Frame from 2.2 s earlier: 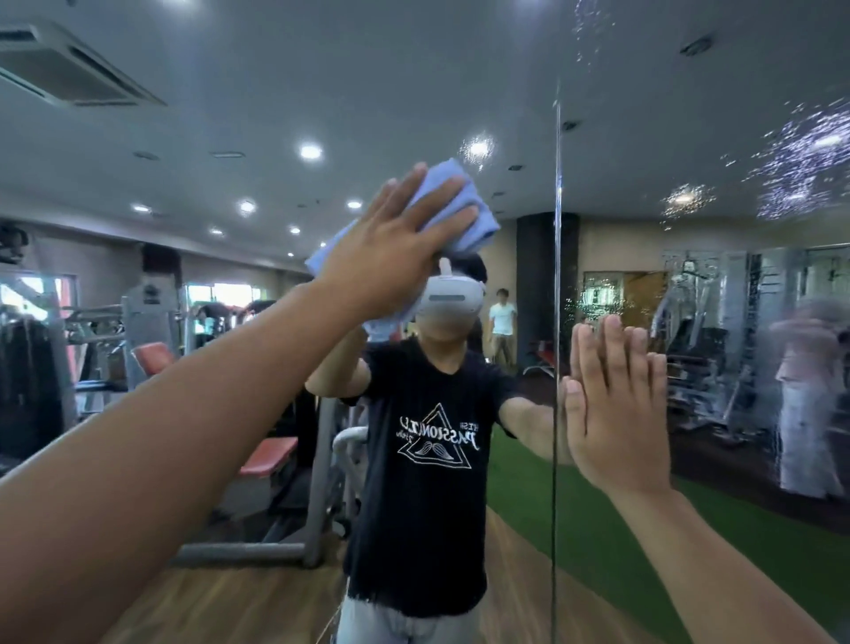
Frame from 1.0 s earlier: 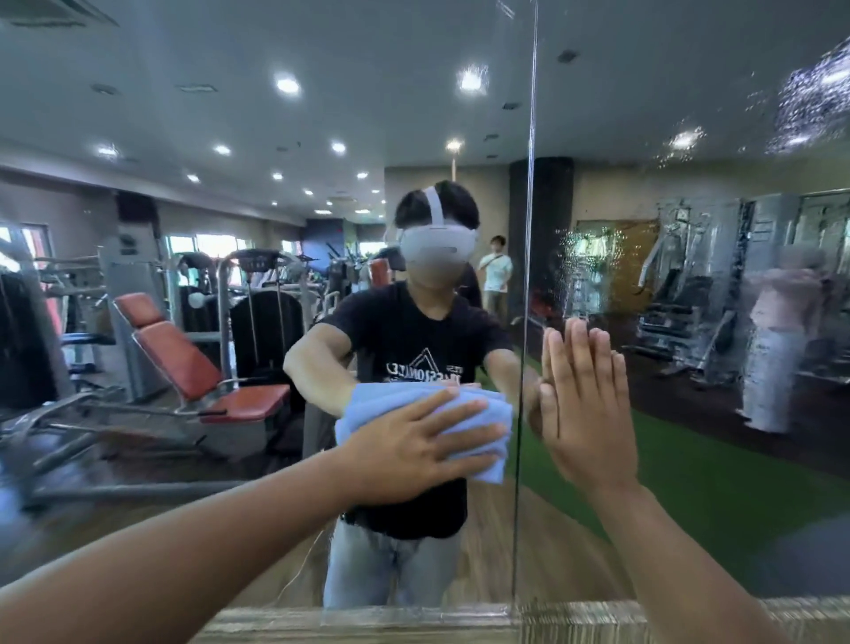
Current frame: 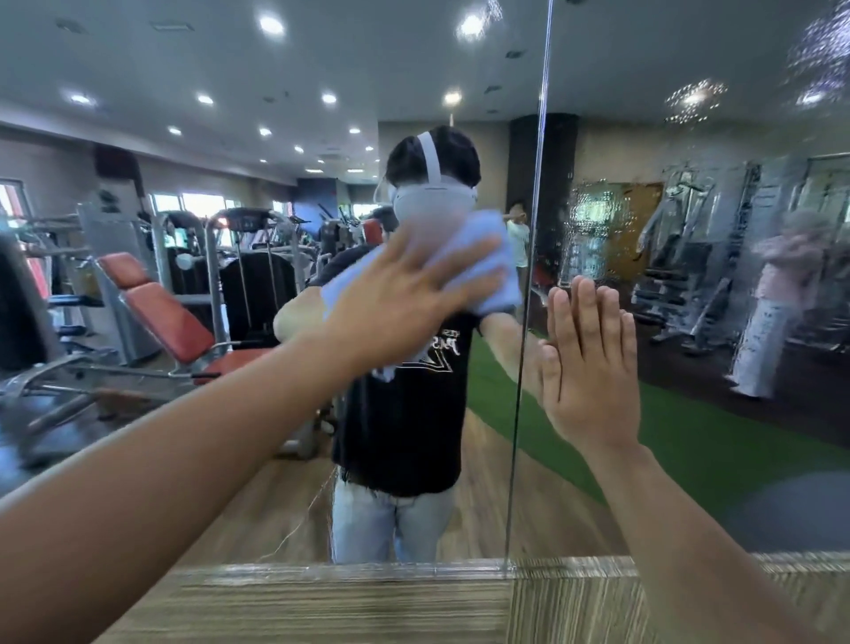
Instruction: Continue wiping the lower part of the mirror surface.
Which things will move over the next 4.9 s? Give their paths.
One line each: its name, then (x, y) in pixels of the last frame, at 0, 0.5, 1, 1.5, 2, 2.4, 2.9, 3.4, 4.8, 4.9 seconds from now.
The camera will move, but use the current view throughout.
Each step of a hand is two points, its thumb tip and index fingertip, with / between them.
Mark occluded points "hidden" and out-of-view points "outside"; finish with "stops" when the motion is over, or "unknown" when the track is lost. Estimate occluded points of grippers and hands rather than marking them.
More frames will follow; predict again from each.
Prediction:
light blue cloth: (432, 276) (417, 412) (432, 390) (436, 359) (434, 492) (385, 357) (359, 471) (352, 495) (308, 449) (315, 487)
left hand: (416, 284)/(490, 260) (443, 437)/(473, 429) (456, 404)/(494, 389) (457, 364)/(492, 355) (460, 517)/(491, 509) (405, 365)/(440, 353) (382, 488)/(417, 483) (372, 512)/(411, 502) (315, 460)/(358, 446) (316, 506)/(367, 491)
right hand: (556, 342)/(572, 288) (557, 359)/(569, 303) (536, 412)/(545, 363) (535, 413)/(546, 364) (537, 413)/(545, 364) (524, 417)/(528, 370) (506, 421)/(512, 376) (506, 422)/(513, 376) (453, 459)/(444, 415) (453, 459)/(444, 415)

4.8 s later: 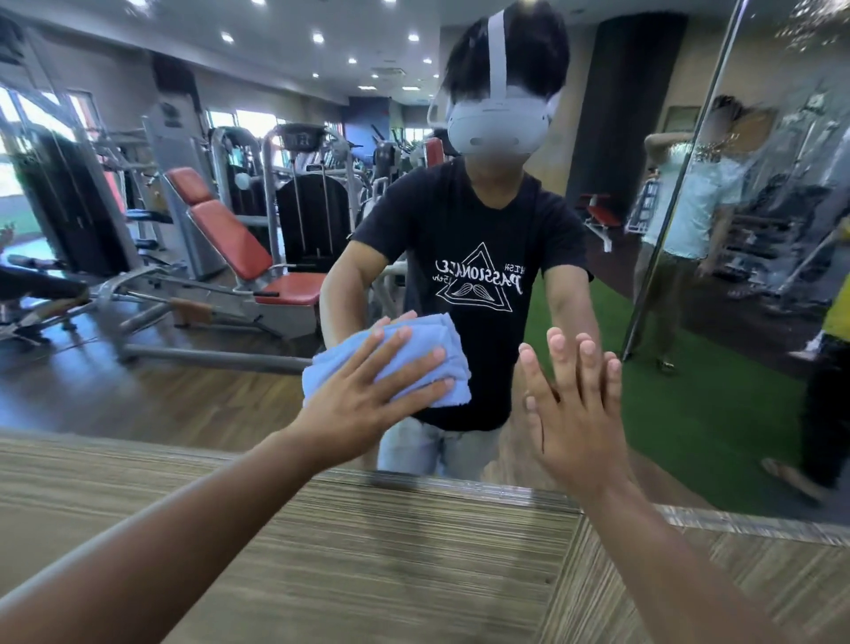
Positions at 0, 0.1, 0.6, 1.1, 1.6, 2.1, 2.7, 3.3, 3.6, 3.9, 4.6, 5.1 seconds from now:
light blue cloth: (389, 364) (393, 402) (333, 448) (304, 372) (343, 434) (324, 445) (296, 444) (295, 445) (323, 446) (412, 458) (488, 466) (544, 441)
left hand: (395, 376)/(440, 366) (392, 419)/(444, 412) (346, 473)/(383, 470) (310, 391)/(305, 353) (333, 432)/(288, 421) (310, 445)/(261, 441) (279, 440)/(231, 438) (281, 440)/(230, 439) (310, 448)/(260, 444) (402, 454)/(351, 452) (475, 466)/(421, 460) (527, 430)/(468, 419)
right hand: (537, 391)/(535, 343) (537, 390)/(535, 343) (537, 390)/(535, 344) (537, 390)/(535, 344) (541, 392)/(539, 345) (538, 392)/(537, 344) (542, 393)/(538, 345) (550, 397)/(541, 347) (606, 399)/(604, 349) (635, 399)/(643, 349) stops

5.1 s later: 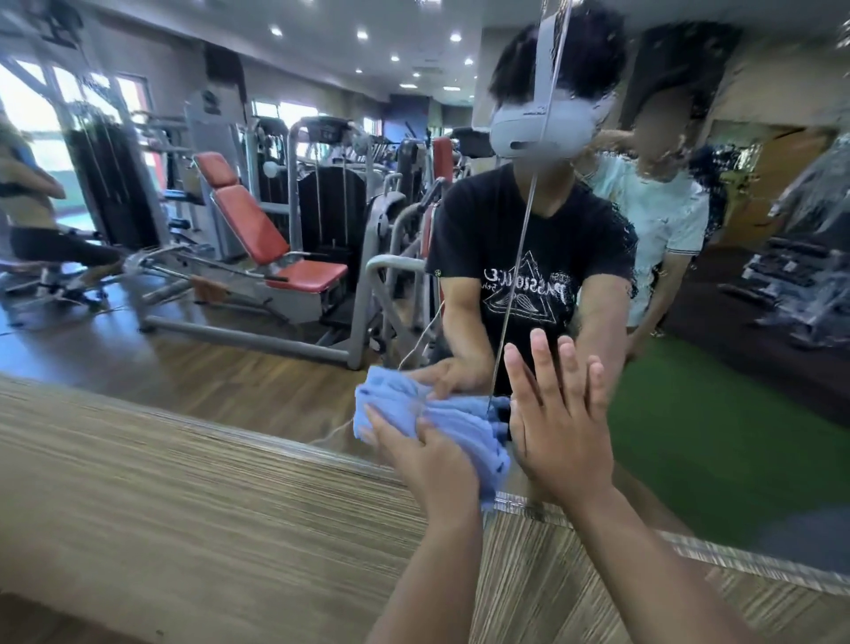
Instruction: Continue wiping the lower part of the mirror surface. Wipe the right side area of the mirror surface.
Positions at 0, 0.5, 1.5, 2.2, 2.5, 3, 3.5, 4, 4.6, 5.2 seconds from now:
light blue cloth: (433, 426) (437, 426) (405, 444) (399, 136) (406, 48) outside outside outside outside outside
left hand: (416, 413)/(363, 398) (439, 454)/(472, 421) (423, 475)/(452, 474) (397, 165)/(457, 84) (414, 66)/outside outside outside outside outside outside
right hand: (524, 395)/(521, 344) (525, 396)/(524, 344) (529, 396)/(527, 345) (554, 321)/(565, 255) (595, 168)/(631, 78) outside outside outside outside outside

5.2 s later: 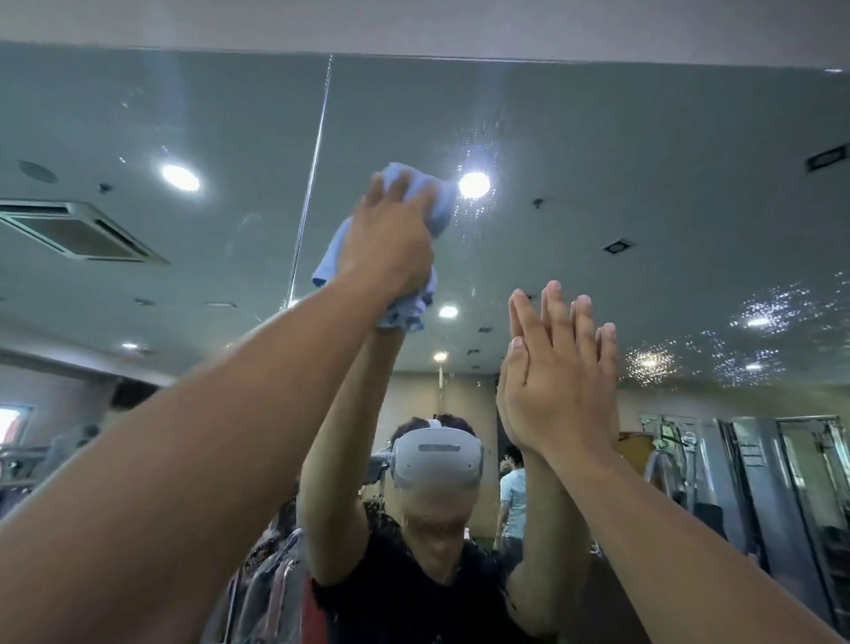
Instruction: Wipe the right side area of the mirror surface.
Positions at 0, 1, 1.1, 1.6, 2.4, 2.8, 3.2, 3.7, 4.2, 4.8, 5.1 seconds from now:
light blue cloth: (392, 246) (286, 323) (291, 299) (328, 348) (309, 313) (291, 335) (385, 363) (386, 356) (454, 252) (380, 282) (538, 294)
left hand: (411, 239)/(432, 198) (304, 316)/(337, 274) (305, 288)/(334, 244) (348, 348)/(388, 310) (329, 303)/(356, 257) (312, 336)/(350, 300) (399, 374)/(442, 341) (415, 365)/(450, 325) (484, 244)/(496, 203) (404, 269)/(415, 226) (562, 299)/(601, 246)
right hand: (524, 340)/(525, 290) (527, 342)/(525, 290) (524, 341)/(525, 290) (526, 343)/(527, 292) (524, 342)/(526, 290) (526, 342)/(528, 290) (525, 341)/(529, 290) (526, 340)/(524, 290) (642, 313)/(630, 269) (677, 339)/(666, 296) (712, 355)/(690, 312)

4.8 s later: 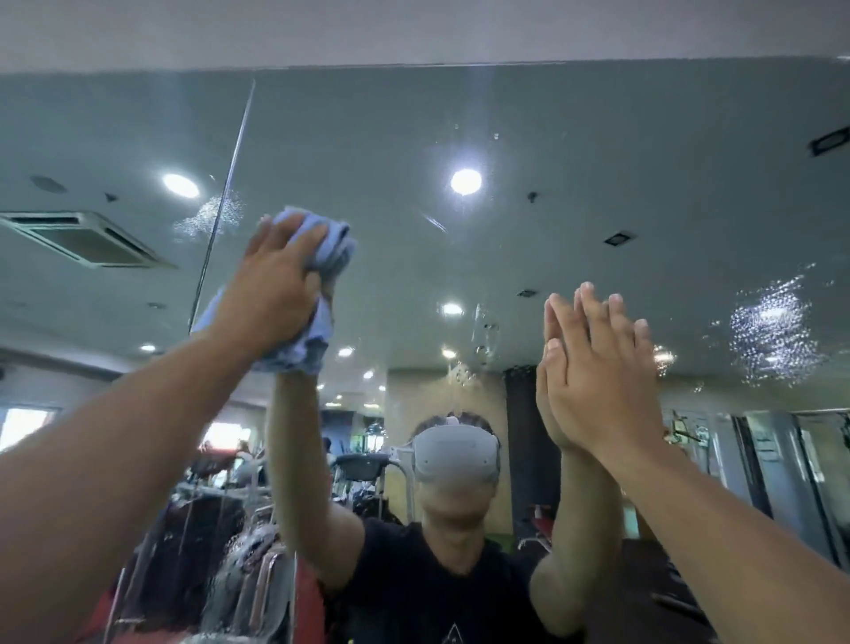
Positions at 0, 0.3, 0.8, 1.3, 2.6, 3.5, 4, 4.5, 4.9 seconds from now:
light blue cloth: (283, 289) (435, 298) (353, 255) (422, 324) (454, 355) (378, 270) (499, 301) (412, 287) (441, 362)
left hand: (303, 278)/(320, 235) (458, 302)/(492, 249) (375, 239)/(388, 204) (441, 329)/(483, 304) (483, 358)/(497, 303) (391, 247)/(400, 213) (515, 304)/(548, 270) (427, 277)/(424, 228) (461, 362)/(482, 318)
right hand: (560, 340)/(562, 297) (593, 355)/(583, 312) (613, 360)/(613, 309) (614, 359)/(611, 309) (613, 359)/(604, 311) stops

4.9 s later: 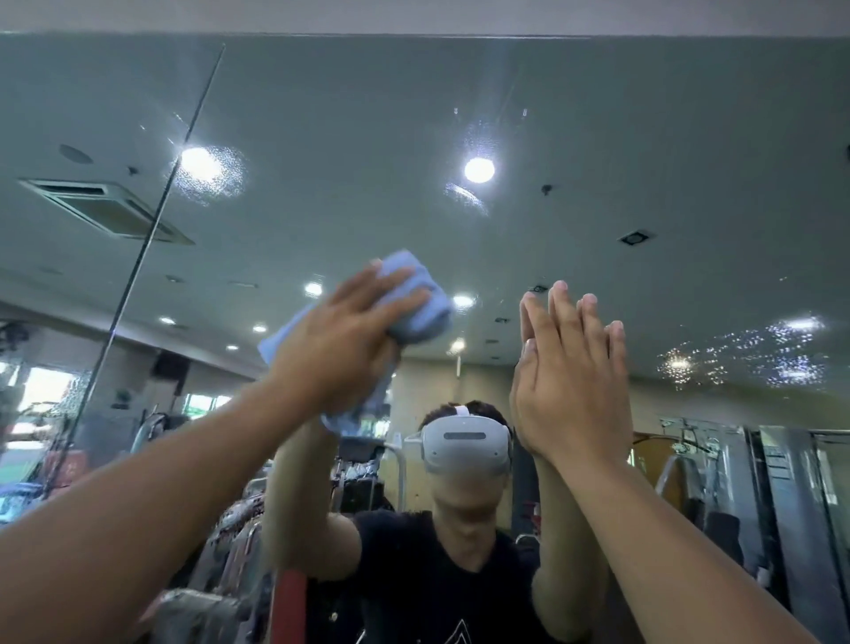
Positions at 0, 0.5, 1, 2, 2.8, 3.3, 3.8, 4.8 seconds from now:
light blue cloth: (361, 332) (401, 405) (401, 351) (349, 285) (376, 273) (401, 296) (507, 239) (507, 273)
left hand: (379, 333)/(411, 292) (425, 416)/(468, 402) (430, 353)/(454, 309) (366, 273)/(380, 225) (405, 264)/(430, 237) (431, 294)/(457, 256) (542, 228)/(566, 202) (535, 268)/(568, 238)
right hand: (537, 344)/(540, 296) (536, 342)/(538, 293) (536, 345)/(540, 295) (535, 343)/(539, 295) (535, 339)/(538, 298) (591, 345)/(597, 299) (665, 365)/(659, 314) (663, 368)/(662, 316)

